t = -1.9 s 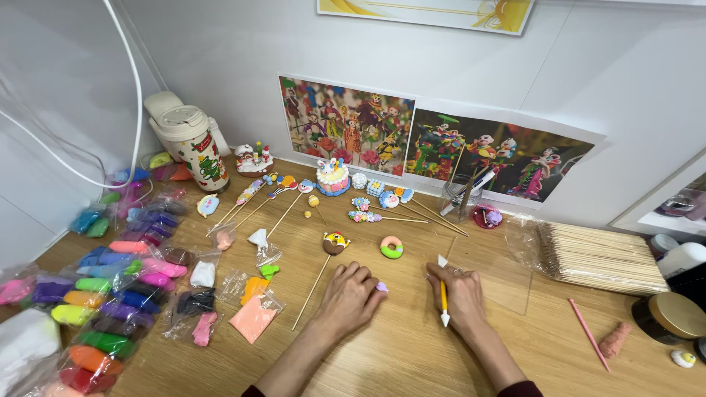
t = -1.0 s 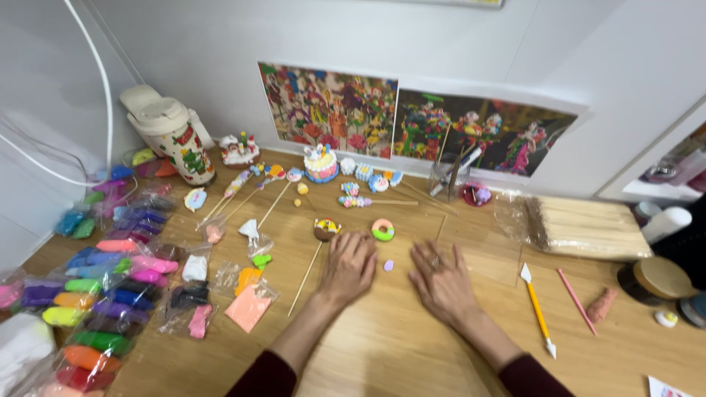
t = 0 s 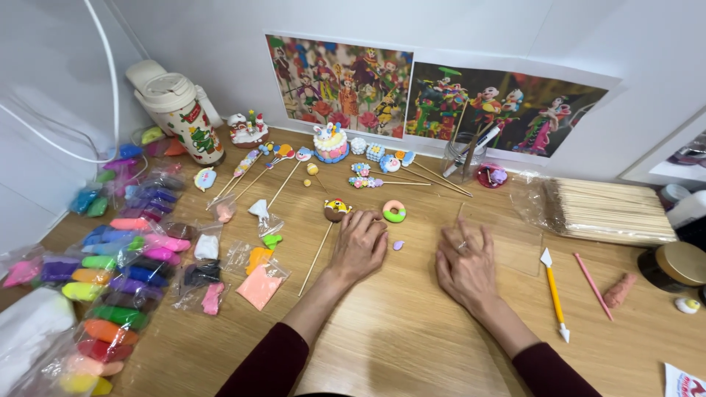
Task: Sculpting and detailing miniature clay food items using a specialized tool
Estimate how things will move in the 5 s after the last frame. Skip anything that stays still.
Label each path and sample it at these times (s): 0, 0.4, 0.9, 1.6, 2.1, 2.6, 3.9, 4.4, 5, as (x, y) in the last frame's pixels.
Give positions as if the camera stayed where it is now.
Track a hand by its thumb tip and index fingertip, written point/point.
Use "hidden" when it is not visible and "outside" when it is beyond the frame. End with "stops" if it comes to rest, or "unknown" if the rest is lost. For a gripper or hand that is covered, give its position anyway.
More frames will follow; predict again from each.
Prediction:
yellow sculpting tool with white tips: (555, 294) (555, 294) (555, 294) (555, 294) (555, 294) (555, 294) (554, 293) (494, 240) (467, 228)
clear acrylic plate: (500, 239) (500, 239) (497, 234) (471, 259) (469, 255) (468, 257) (490, 235) stops
left hand: (385, 235)/(386, 229) (385, 234)/(385, 230) (386, 235)/(386, 229) (410, 254)/(415, 243) (414, 260)/(421, 249) (418, 265)/(424, 245) (412, 256)/(413, 245) (416, 264)/(420, 250) (418, 267)/(422, 252)
right hand: (437, 253)/(437, 243) (438, 260)/(433, 246) (458, 264)/(487, 205) (440, 277)/(454, 218) (439, 274)/(453, 214) (440, 274)/(455, 216) (544, 272)/(552, 265) (467, 229)/(456, 224) (442, 237)/(443, 245)

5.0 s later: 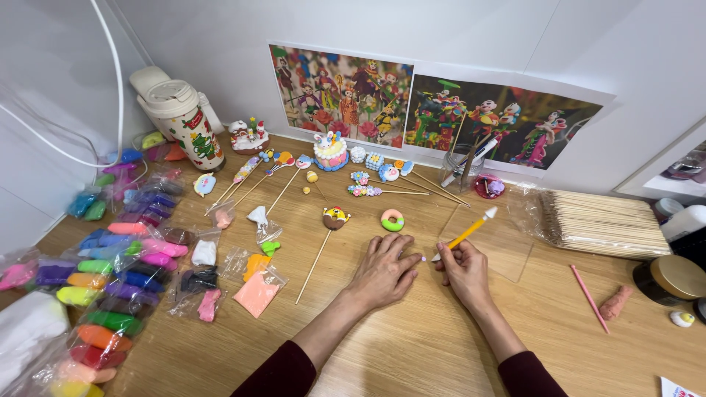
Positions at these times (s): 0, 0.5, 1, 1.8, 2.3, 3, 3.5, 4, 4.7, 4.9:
yellow sculpting tool with white tips: (464, 235) (463, 238) (462, 241) (458, 238) (457, 239) (486, 243) (467, 247) (466, 251) (478, 250) (464, 250)
right hand: (439, 244)/(440, 252) (436, 245)/(436, 252) (432, 247)/(434, 256) (434, 242)/(431, 249) (433, 242)/(431, 251) (456, 240)/(452, 241) (435, 252)/(437, 259) (432, 250)/(437, 260) (444, 244)/(446, 254) (430, 249)/(436, 261)

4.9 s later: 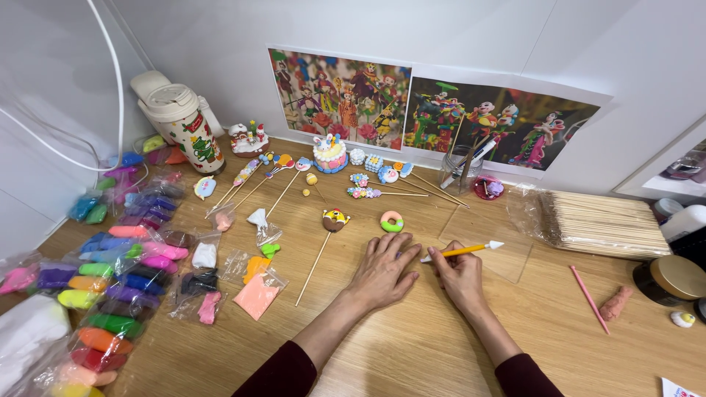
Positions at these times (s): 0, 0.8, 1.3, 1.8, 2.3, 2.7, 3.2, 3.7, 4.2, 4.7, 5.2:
yellow sculpting tool with white tips: (463, 250) (460, 253) (473, 250) (454, 259) (451, 260) (479, 251) (473, 250) (473, 254) (474, 255) (472, 256) (437, 226)
left hand: (415, 276)/(420, 249) (415, 276)/(420, 254) (417, 276)/(423, 263) (416, 275)/(418, 250) (416, 275)/(418, 251) (417, 276)/(425, 261) (415, 273)/(415, 248) (414, 273)/(413, 252) (414, 272)/(413, 251) (422, 268)/(421, 262) (384, 224)/(384, 222)
right hand: (430, 250)/(436, 262) (431, 250)/(439, 262) (441, 245)/(445, 259) (426, 254)/(434, 264) (425, 255)/(434, 266) (448, 243)/(450, 255) (446, 250)/(444, 251) (446, 258)/(445, 255) (447, 258)/(447, 255) (443, 261)/(443, 257) (417, 223)/(421, 214)

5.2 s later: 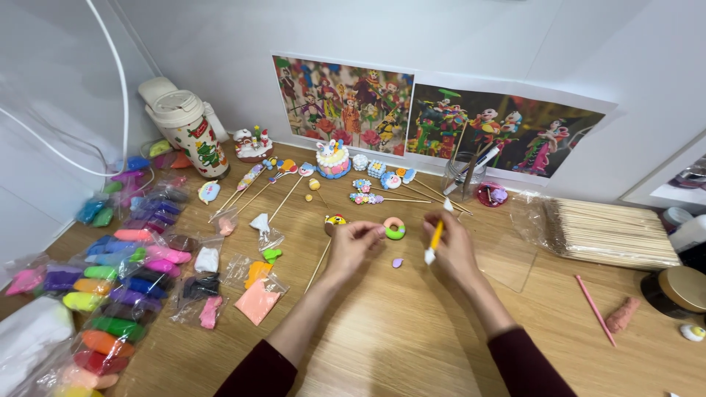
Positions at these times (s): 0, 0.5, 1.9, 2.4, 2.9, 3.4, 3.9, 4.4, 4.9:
yellow sculpting tool with white tips: (438, 232) (409, 216) (430, 216) (430, 219) (431, 218) (431, 217) (433, 216) (435, 215) (437, 222)
left hand: (385, 229)/(385, 227) (373, 225)/(373, 224) (401, 233)/(400, 234) (398, 231)/(397, 233) (397, 236)/(400, 228) (401, 238)/(399, 232) (400, 242)/(399, 241) (390, 229)/(378, 213) (408, 236)/(404, 237)
right hand: (418, 229)/(422, 220) (400, 227)/(404, 211) (401, 218)/(416, 203) (399, 218)/(416, 202) (402, 218)/(417, 203) (401, 217)/(417, 201) (404, 216)/(420, 201) (406, 215)/(421, 199) (410, 221)/(416, 208)

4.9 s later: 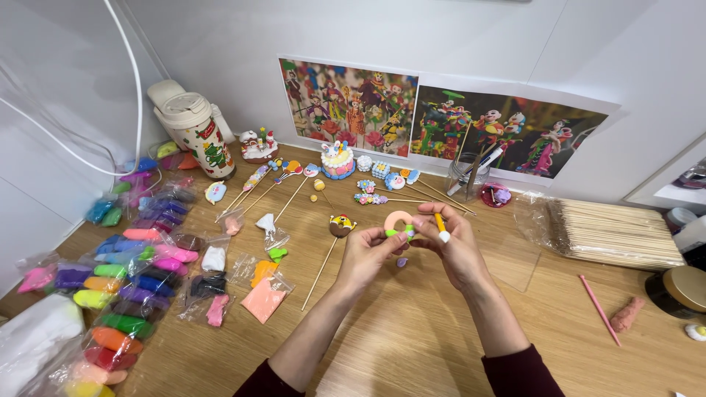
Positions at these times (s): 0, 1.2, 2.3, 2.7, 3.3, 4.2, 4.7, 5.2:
yellow sculpting tool with white tips: (440, 223) (446, 231) (508, 225) (516, 224) (514, 223) (512, 261) (512, 264) (514, 267)
peach and green clay donut: (399, 226) (406, 221) (412, 206) (413, 206) (414, 204) stops
tiny lavender clay bit: (409, 234) (416, 232) hidden hidden hidden (415, 217) stops
left hand: (411, 236)/(408, 237) (414, 242)/(410, 233) (415, 230)/(411, 219) (417, 229)/(414, 219) (420, 229)/(415, 217) stops
right hand: (414, 222)/(420, 209) (420, 232)/(428, 206) (443, 222)/(439, 224) (451, 221)/(445, 223) (450, 220)/(445, 220) (451, 230)/(458, 233) stops

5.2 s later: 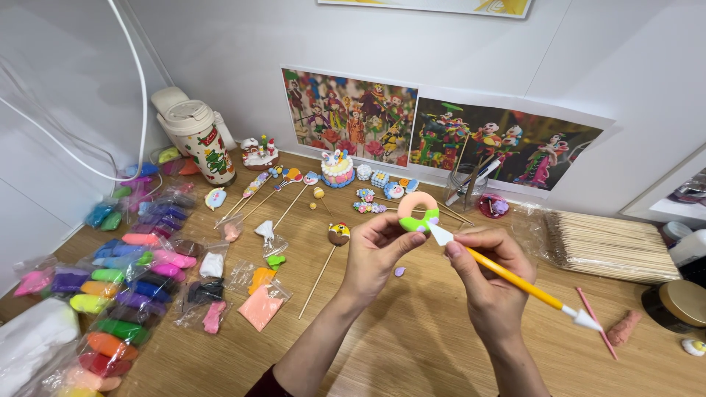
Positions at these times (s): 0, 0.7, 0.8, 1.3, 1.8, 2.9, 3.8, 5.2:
yellow sculpting tool with white tips: (513, 278) (516, 275) (516, 274) (524, 269) (492, 251) (498, 256) (410, 287) (424, 279)
peach and green clay donut: (418, 212) (422, 219) (422, 219) (420, 219) (427, 232) (407, 224) (398, 242) (398, 241)
tiny lavender clay bit: (420, 228) (424, 235) (424, 235) (423, 236) (427, 246) (409, 235) hidden hidden
left hand: (423, 237)/(419, 223) (427, 244)/(421, 228) (427, 243)/(422, 229) (426, 245)/(420, 228) (430, 249)/(430, 241) (397, 225)/(400, 221) (389, 261)/(392, 237) (402, 263)/(404, 242)
right hand: (453, 245)/(458, 243) (448, 252)/(454, 252) (447, 252)/(454, 254) (459, 243)/(464, 242) (446, 225)/(440, 215) (464, 237)/(462, 216) (399, 267)/(396, 261) (423, 268)/(417, 262)

